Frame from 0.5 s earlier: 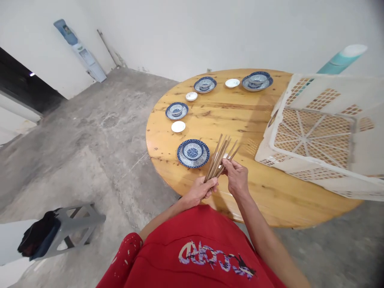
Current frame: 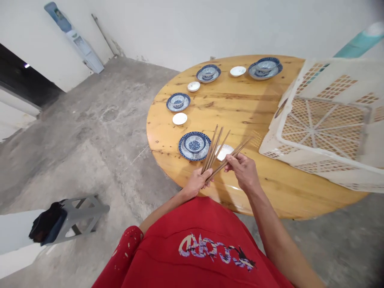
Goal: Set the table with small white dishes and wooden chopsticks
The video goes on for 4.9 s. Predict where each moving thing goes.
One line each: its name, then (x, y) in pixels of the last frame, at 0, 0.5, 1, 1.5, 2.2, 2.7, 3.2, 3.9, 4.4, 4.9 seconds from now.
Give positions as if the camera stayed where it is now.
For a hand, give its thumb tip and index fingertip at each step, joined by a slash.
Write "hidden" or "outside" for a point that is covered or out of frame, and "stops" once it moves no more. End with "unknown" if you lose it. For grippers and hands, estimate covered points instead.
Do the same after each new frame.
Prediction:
bunch of wooden chopsticks: (213, 151) (199, 149) (205, 151) (207, 157) (209, 158) (210, 158) (211, 156) (213, 158) (214, 156) (216, 156)
pair of wooden chopsticks: (229, 159) (246, 169) (250, 168) (227, 158) (228, 155) (228, 153) (225, 152) stops
left hand: (214, 167)/(212, 177) (202, 166)/(202, 172) (208, 168)/(206, 174) (210, 176)/(209, 180) (217, 177)/(213, 179) (216, 176)/(216, 178) (217, 175)/(219, 178) stops
right hand: (226, 154)/(228, 159) (237, 170)/(236, 170) (236, 167)/(236, 171) (226, 153)/(229, 154) (226, 150)/(229, 151) (230, 144)/(232, 144) (229, 140)/(232, 139) (225, 139)/(228, 139) stops

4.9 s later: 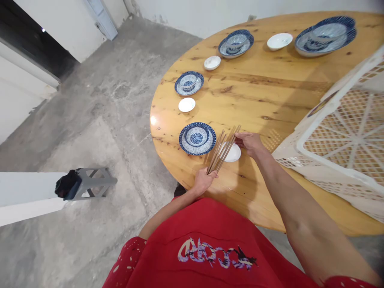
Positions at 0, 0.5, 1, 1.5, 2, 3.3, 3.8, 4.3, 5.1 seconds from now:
bunch of wooden chopsticks: (217, 153) (217, 152) (216, 153) (217, 153) (214, 152) (199, 152) (189, 151) (176, 151) (156, 153)
pair of wooden chopsticks: hidden hidden hidden hidden hidden (205, 153) (197, 158) (194, 164) (181, 165)
left hand: (215, 172)/(217, 177) (215, 172)/(216, 177) (218, 172)/(215, 174) (217, 172)/(215, 177) (215, 169)/(213, 175) (195, 168)/(199, 176) (181, 166)/(186, 174) (177, 164)/(177, 171) (162, 165)/(164, 169)
right hand: (233, 135)/(235, 136) (230, 135)/(233, 135) (231, 136)/(233, 136) (231, 136)/(233, 135) (234, 134)/(235, 136) (199, 158)/(203, 163) (188, 159)/(192, 166) (187, 162)/(192, 166) (180, 168)/(179, 169)

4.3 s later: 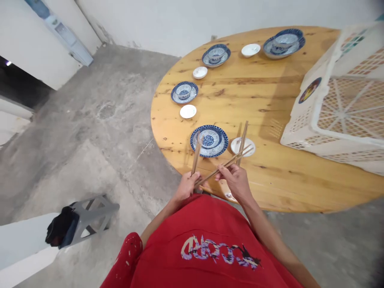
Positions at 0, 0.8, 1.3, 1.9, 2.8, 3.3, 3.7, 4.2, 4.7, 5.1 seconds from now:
bunch of wooden chopsticks: (196, 158) (174, 164) (180, 166) (190, 169) (181, 166) (180, 165) (180, 165) (180, 166) (183, 164) (197, 162)
pair of wooden chopsticks: (224, 166) (204, 171) (211, 170) (216, 168) (208, 160) (205, 160) (205, 160) (205, 161) (209, 161) (227, 165)
left hand: (203, 170)/(202, 178) (185, 176)/(185, 180) unknown
right hand: (218, 165)/(219, 169) (205, 175)/(203, 176) (207, 173)/(206, 177) (210, 167)/(213, 173) (249, 154)/(250, 158) (248, 157)/(250, 157) (249, 159)/(249, 158) (249, 161)/(250, 160) (252, 165)/(252, 165) (220, 171)/(217, 177)

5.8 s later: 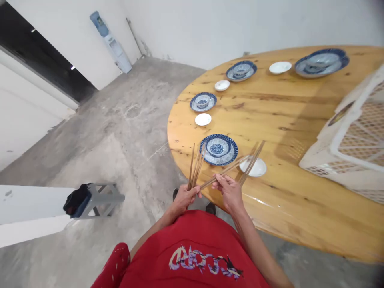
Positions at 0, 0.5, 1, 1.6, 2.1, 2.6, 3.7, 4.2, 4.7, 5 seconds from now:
bunch of wooden chopsticks: (194, 167) (160, 154) (153, 149) (175, 124) (188, 117) (194, 115) hidden (186, 115) (177, 109) (178, 103)
pair of wooden chopsticks: (224, 172) (185, 161) (171, 156) (189, 126) (205, 118) (209, 117) (206, 119) stops
left hand: (201, 186)/(200, 193) (162, 168)/(163, 173) (152, 161)/(154, 167) (171, 134)/(169, 139) (185, 125)/(183, 130) (190, 124)/(189, 127) unknown
right hand: (215, 174)/(213, 176) (171, 163)/(176, 165) (159, 155)/(165, 158) (178, 125)/(182, 131) (208, 115)/(209, 115) (216, 114)/(216, 112) (214, 114)/(213, 115) (218, 113)/(217, 112) (191, 123)/(192, 127) (180, 113)/(181, 117)

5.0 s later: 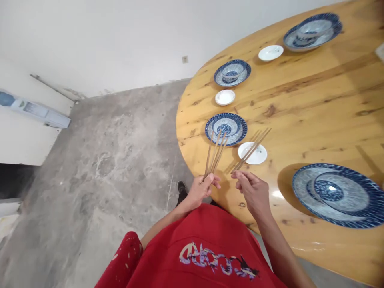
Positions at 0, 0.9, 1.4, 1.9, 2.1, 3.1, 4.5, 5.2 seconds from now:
bunch of wooden chopsticks: (214, 157) (174, 151) (178, 130) (190, 111) (185, 106) (194, 78) (218, 84) (219, 85)
pair of wooden chopsticks: hidden hidden hidden (194, 122) (197, 117) (203, 102) (232, 100) (233, 105)
left hand: (214, 174)/(221, 181) (166, 164)/(172, 173) (170, 141)/(174, 149) (180, 118)/(182, 130) (179, 114)/(181, 124) (188, 87)/(189, 94) (207, 97)/(203, 100) (208, 98)/(204, 101)
right hand: (236, 172)/(233, 174) (171, 150)/(176, 152) (177, 126)/(179, 131) (197, 107)/(198, 114) (201, 102)/(202, 108) (205, 89)/(205, 94) (242, 89)/(244, 87) (247, 93)/(246, 92)

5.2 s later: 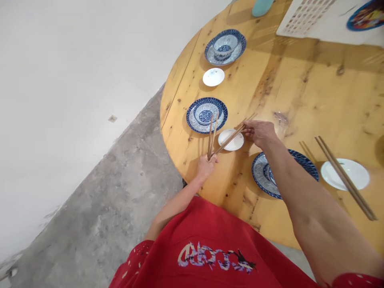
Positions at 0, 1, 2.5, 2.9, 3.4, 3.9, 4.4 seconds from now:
small white dish: (231, 140) (230, 140) (228, 143) (227, 143) (226, 142) stops
bunch of wooden chopsticks: (212, 137) (197, 140) (175, 153) (174, 154) (171, 153) (175, 152) (199, 167)
left hand: (215, 156)/(216, 163) (200, 156)/(201, 158) (181, 168)/(184, 173) (180, 168)/(182, 173) (177, 168)/(178, 174) (179, 167)/(183, 174) (188, 175)/(202, 189)
right hand: (244, 123)/(246, 124) (242, 144)/(241, 146) (239, 153)/(238, 155) (232, 150)/(235, 149) (231, 149)/(234, 148) (234, 151)/(237, 150) (196, 164)/(195, 163)

